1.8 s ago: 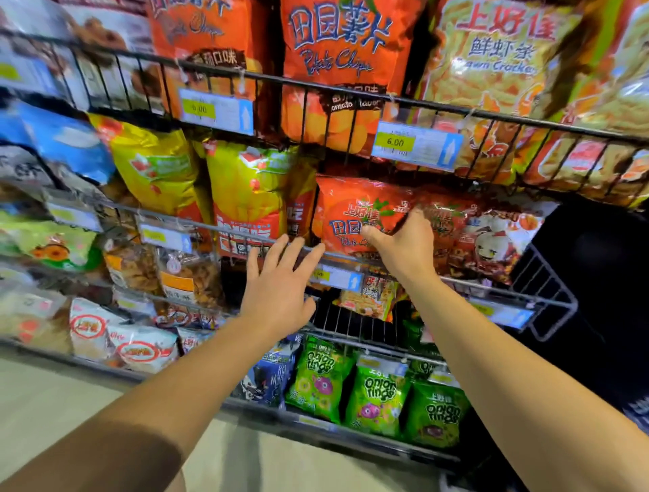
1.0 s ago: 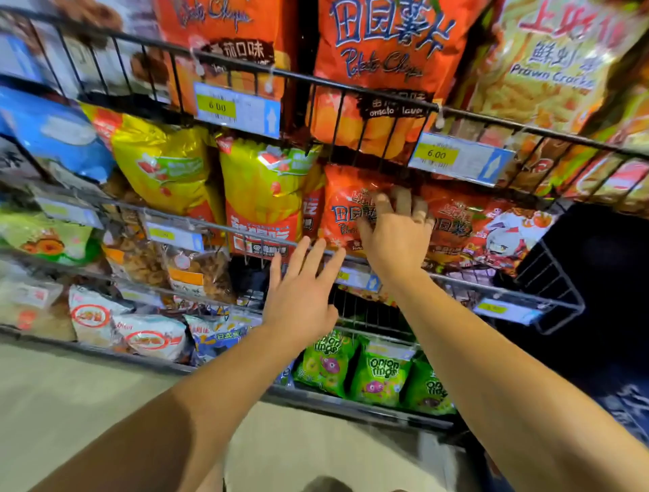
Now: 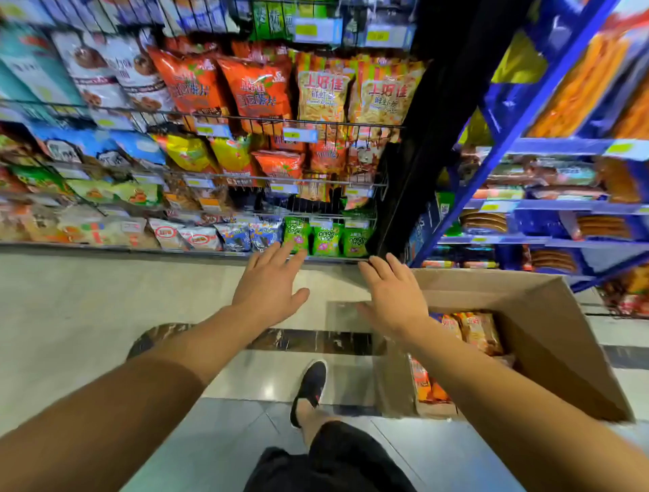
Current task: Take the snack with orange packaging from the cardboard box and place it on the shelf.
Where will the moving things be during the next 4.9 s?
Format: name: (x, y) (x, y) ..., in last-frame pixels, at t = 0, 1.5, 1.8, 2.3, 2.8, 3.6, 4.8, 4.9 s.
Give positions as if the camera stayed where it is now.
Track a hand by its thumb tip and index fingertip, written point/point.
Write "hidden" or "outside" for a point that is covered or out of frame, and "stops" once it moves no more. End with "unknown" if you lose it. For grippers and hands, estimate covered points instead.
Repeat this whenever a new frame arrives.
orange potato chip bag: (420, 379) (420, 379) (420, 379) (414, 379) (433, 376) (507, 388) (235, 333) (216, 306)
orange potato chip bag: (439, 392) (439, 392) (439, 392) (443, 385) (469, 389) (542, 359) (375, 256) (367, 247)
left hand: (308, 286)/(303, 245) (487, 376)/(463, 354) (444, 378)/(429, 359) (417, 376)/(398, 371) (438, 369)/(414, 364) (512, 378)/(470, 360) (213, 328)/(186, 305) (195, 306)/(174, 281)
right hand: (354, 299)/(360, 257) (527, 370)/(524, 348) (481, 380)/(485, 369) (445, 374)/(459, 374) (469, 376)/(480, 373) (603, 380)/(597, 366) (379, 283)/(406, 247) (363, 269)/(396, 235)

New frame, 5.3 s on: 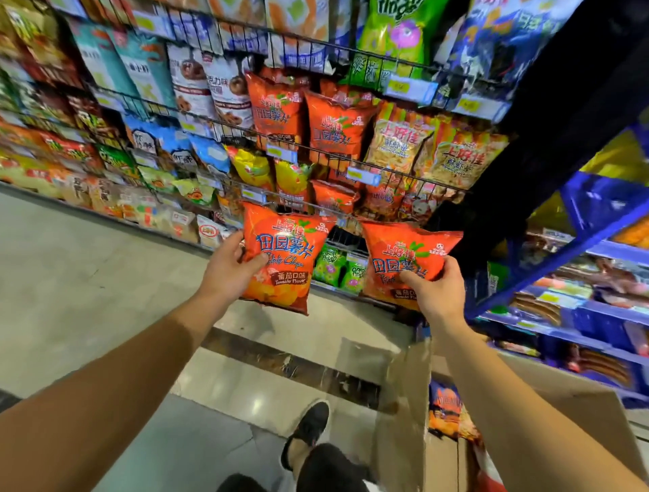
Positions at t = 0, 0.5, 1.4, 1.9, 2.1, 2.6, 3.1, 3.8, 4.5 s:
orange potato chip bag: (283, 257) (316, 216) (326, 206) (327, 202) (331, 192) (340, 194) stops
orange potato chip bag: (406, 263) (396, 208) (384, 202) (380, 207) stops
left hand: (267, 254)/(263, 234) (304, 215)/(301, 203) (314, 209)/(313, 199) (315, 206)/(311, 193) (319, 198)/(311, 184) (330, 196)/(321, 177) (324, 202)/(309, 180) (346, 209)/(343, 182) (349, 204)/(351, 181)
right hand: (399, 271)/(424, 257) (390, 219)/(410, 208) (380, 209)/(402, 203) (380, 212)/(404, 202) (377, 215)/(385, 204) (375, 218)/(386, 205) (374, 219)/(386, 206) (373, 219)/(384, 203) (365, 207)/(381, 189)

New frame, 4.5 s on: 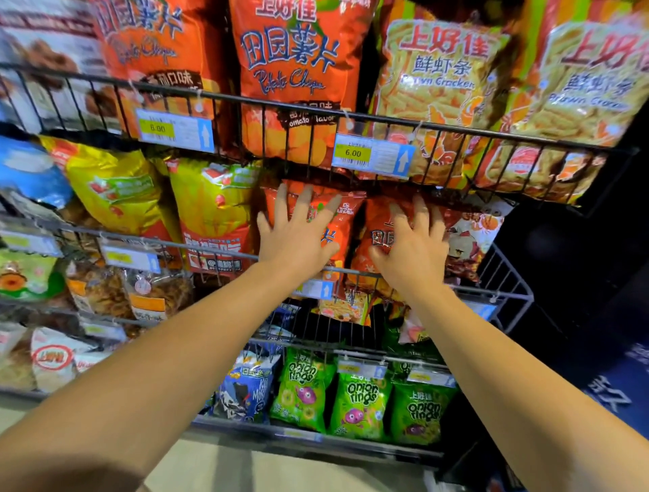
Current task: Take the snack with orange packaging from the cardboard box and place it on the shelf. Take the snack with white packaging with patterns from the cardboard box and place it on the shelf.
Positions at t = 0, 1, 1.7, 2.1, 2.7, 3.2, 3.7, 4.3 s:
orange potato chip bag: (398, 238) (399, 248) stops
left hand: (338, 240)/(337, 193) (340, 238)/(337, 190) (370, 233)/(324, 189) unknown
right hand: (370, 244)/(395, 206) (370, 256)/(390, 217) (477, 262)/(455, 209) unknown

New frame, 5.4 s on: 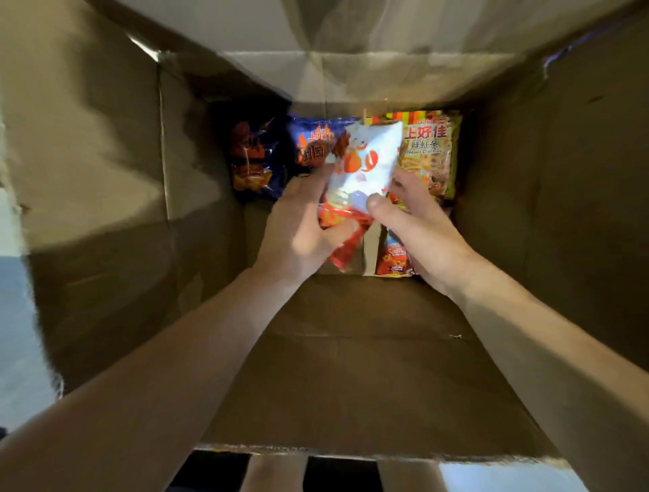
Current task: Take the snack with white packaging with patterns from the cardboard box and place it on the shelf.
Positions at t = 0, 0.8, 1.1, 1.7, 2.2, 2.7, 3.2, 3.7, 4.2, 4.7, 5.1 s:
white cartoon-print snack bag: (357, 188) (346, 216) (337, 230) (331, 235) (290, 234) hidden hidden hidden hidden hidden hidden
white cartoon-print snack bag: (396, 254) (411, 238) (410, 241) (399, 245) (462, 260) hidden hidden hidden hidden hidden hidden
left hand: (360, 218)/(340, 164) (344, 208)/(334, 196) (335, 226)/(328, 219) (333, 235)/(322, 223) (270, 247)/(250, 222) unknown
right hand: (363, 197)/(381, 171) (402, 215)/(407, 211) (414, 234)/(431, 227) (404, 240)/(418, 237) (471, 256)/(492, 234) unknown

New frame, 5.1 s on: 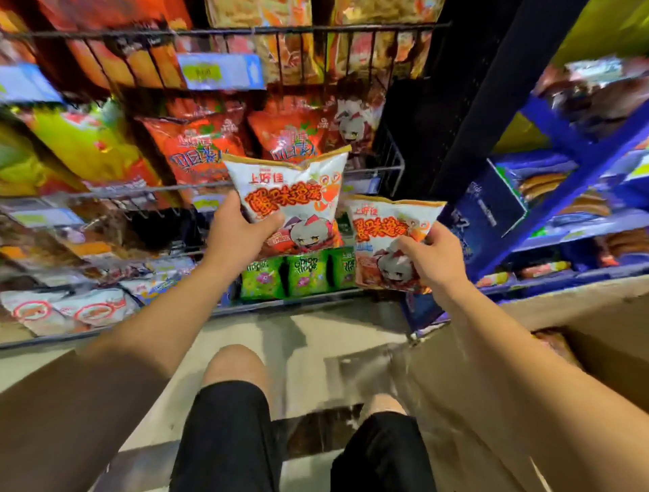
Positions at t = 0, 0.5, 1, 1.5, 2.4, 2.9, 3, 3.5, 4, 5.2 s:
white cartoon-print snack bag: (290, 203) (330, 222) (388, 167) (376, 172) (384, 160) (382, 144) (380, 145) (386, 160) stops
white cartoon-print snack bag: (391, 243) (397, 238) (386, 236) (379, 237) (371, 236) (372, 233) (373, 234) (397, 218) (360, 160) (367, 140)
left hand: (279, 217)/(266, 207) (302, 189)/(285, 177) (366, 146)/(341, 119) (351, 153)/(330, 142) (357, 140)/(378, 93) (353, 126)/(366, 89) (356, 131)/(366, 97) (385, 161)/(358, 129) (348, 176)/(335, 157) (356, 155)/(328, 120)
right hand: (395, 244)/(400, 239) (404, 238)/(407, 230) (398, 231)/(400, 224) (392, 230)/(392, 220) (383, 228)/(381, 217) (383, 225)/(381, 217) (382, 227)/(382, 217) (411, 218)/(409, 208) (423, 181)/(453, 143) (419, 194)/(456, 125)

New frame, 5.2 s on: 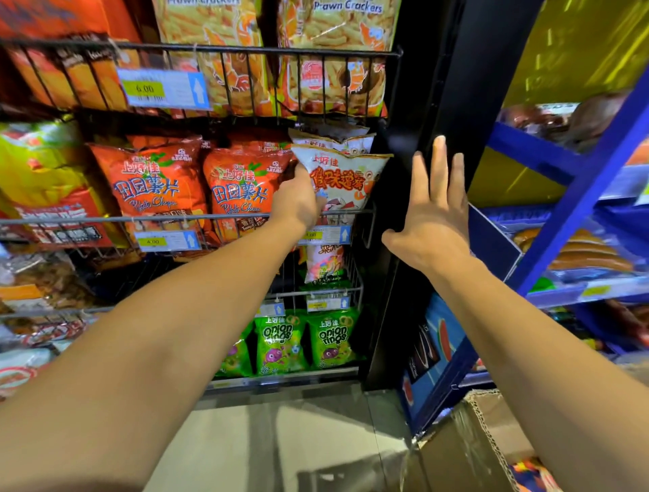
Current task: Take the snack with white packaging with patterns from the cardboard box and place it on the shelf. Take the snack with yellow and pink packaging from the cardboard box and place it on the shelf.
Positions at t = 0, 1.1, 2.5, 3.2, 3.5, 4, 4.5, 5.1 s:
left hand: (323, 196)/(294, 161) (261, 188)/(260, 151) unknown
right hand: (390, 232)/(422, 153) (334, 223)/(337, 179) unknown

